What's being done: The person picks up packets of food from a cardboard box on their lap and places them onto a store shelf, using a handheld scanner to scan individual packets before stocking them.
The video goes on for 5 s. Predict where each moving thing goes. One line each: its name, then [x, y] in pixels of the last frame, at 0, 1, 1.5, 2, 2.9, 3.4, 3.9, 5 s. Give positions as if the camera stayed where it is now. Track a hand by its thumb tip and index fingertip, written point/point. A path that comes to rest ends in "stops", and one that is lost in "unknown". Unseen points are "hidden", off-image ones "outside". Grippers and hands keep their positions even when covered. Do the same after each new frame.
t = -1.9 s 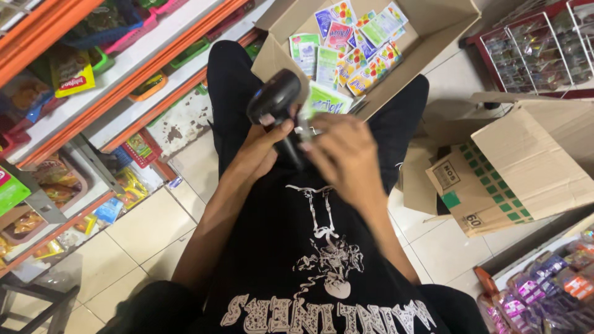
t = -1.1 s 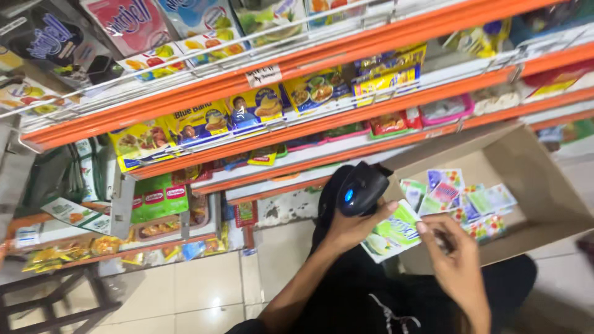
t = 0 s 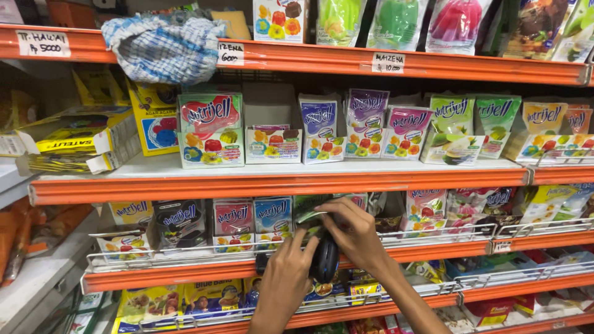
black handheld barcode scanner: [323, 257] [329, 269] outside outside outside outside outside outside
light green Nutrijell packet: [311, 213] [311, 197] stops
left hand: [303, 273]/[313, 238] [316, 276]/[318, 251] outside outside outside outside outside outside
right hand: [326, 216]/[323, 205] [333, 238]/[341, 208] outside outside outside outside outside outside

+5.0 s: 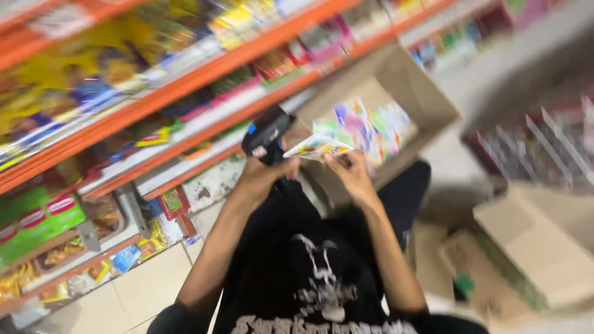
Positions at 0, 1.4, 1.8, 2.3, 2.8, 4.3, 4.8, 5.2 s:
black handheld barcode scanner: [266, 135] [135, 105] [109, 119] [108, 137] outside outside outside outside
yellow Nutrijell packet: [318, 148] [286, 109] [231, 125] [203, 107] outside outside outside outside
left hand: [298, 161]/[287, 142] [123, 117]/[97, 89] [100, 133]/[75, 109] [93, 140]/[70, 117] outside outside outside outside
right hand: [323, 163]/[317, 157] [320, 126]/[297, 129] [264, 140]/[241, 148] [231, 117]/[224, 124] outside outside outside outside

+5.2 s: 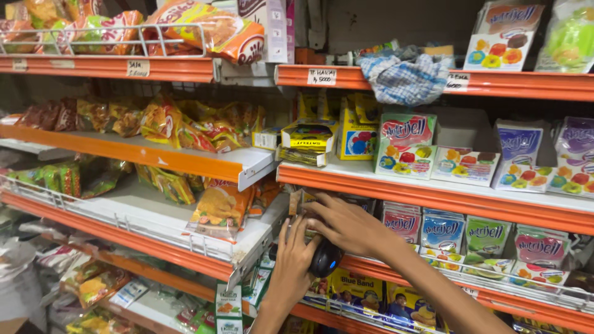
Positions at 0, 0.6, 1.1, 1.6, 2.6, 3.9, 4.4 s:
black handheld barcode scanner: [325, 257] outside outside outside outside outside outside
left hand: [315, 264]/[321, 228] outside outside outside outside outside outside
right hand: [309, 223]/[306, 207] outside outside outside outside outside outside

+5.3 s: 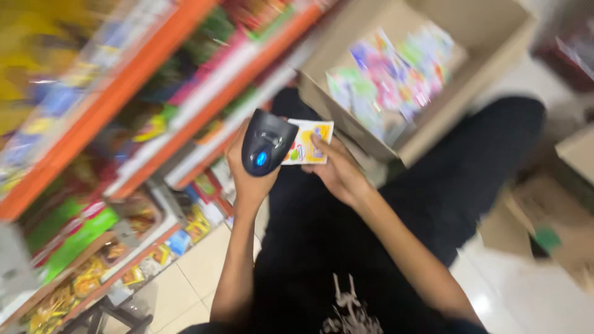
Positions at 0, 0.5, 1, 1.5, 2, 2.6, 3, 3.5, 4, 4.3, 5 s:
black handheld barcode scanner: [267, 143] outside outside outside outside [296, 174] [385, 183] [380, 183] [391, 183] [385, 183] [381, 175]
yellow Nutrijell packet: [307, 142] [56, 232] outside outside outside hidden hidden hidden hidden hidden hidden
red and green Nutrijell packet: hidden hidden hidden hidden hidden hidden hidden hidden [415, 111] [428, 103] [415, 147]
left hand: [280, 144]/[267, 121] outside outside outside outside [287, 188]/[287, 159] [377, 183]/[388, 171] [376, 181]/[382, 173] [384, 181]/[394, 168] [387, 179]/[388, 167] [374, 178]/[387, 156]
right hand: [314, 141]/[303, 134] [92, 242]/[78, 232] outside outside outside [363, 178]/[359, 167] [413, 141]/[418, 125] [409, 158]/[405, 140] [425, 119]/[433, 103] [446, 101]/[445, 94] [424, 132]/[426, 123]

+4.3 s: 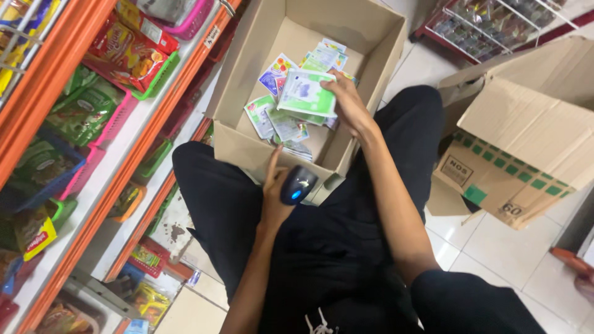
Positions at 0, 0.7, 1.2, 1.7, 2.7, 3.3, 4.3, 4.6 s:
black handheld barcode scanner: [298, 186] [283, 184] [281, 183] [283, 182] [248, 175] [223, 208] hidden hidden
red and green Nutrijell packet: [308, 93] [311, 141] [307, 138] [304, 139] [274, 152] [268, 190] hidden hidden
left hand: [300, 181]/[295, 169] [277, 190]/[281, 163] [277, 192]/[280, 172] [279, 190]/[279, 175] [263, 178]/[251, 158] [228, 220]/[219, 194] unknown
right hand: [323, 87]/[321, 79] [314, 123]/[312, 114] [310, 120]/[307, 113] [307, 122]/[305, 115] [273, 142]/[260, 139] [271, 180]/[241, 198] unknown

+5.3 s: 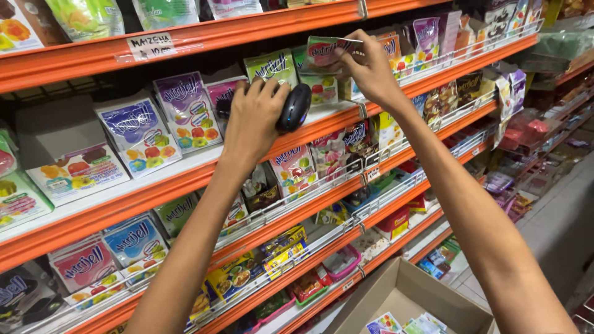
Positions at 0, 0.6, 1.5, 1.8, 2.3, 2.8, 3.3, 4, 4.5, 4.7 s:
red and green Nutrijell packet: [331, 53] [315, 52] [314, 62] [318, 53] [317, 50] [310, 57] [312, 64] [314, 55] stops
right hand: [337, 49]/[340, 45] [320, 52]/[325, 40] [321, 70]/[325, 70] [323, 69]/[331, 63] [324, 67]/[333, 51] [318, 63]/[324, 51] [322, 71]/[324, 55] [310, 80]/[317, 65] [306, 95]/[309, 75] [307, 98]/[307, 74]

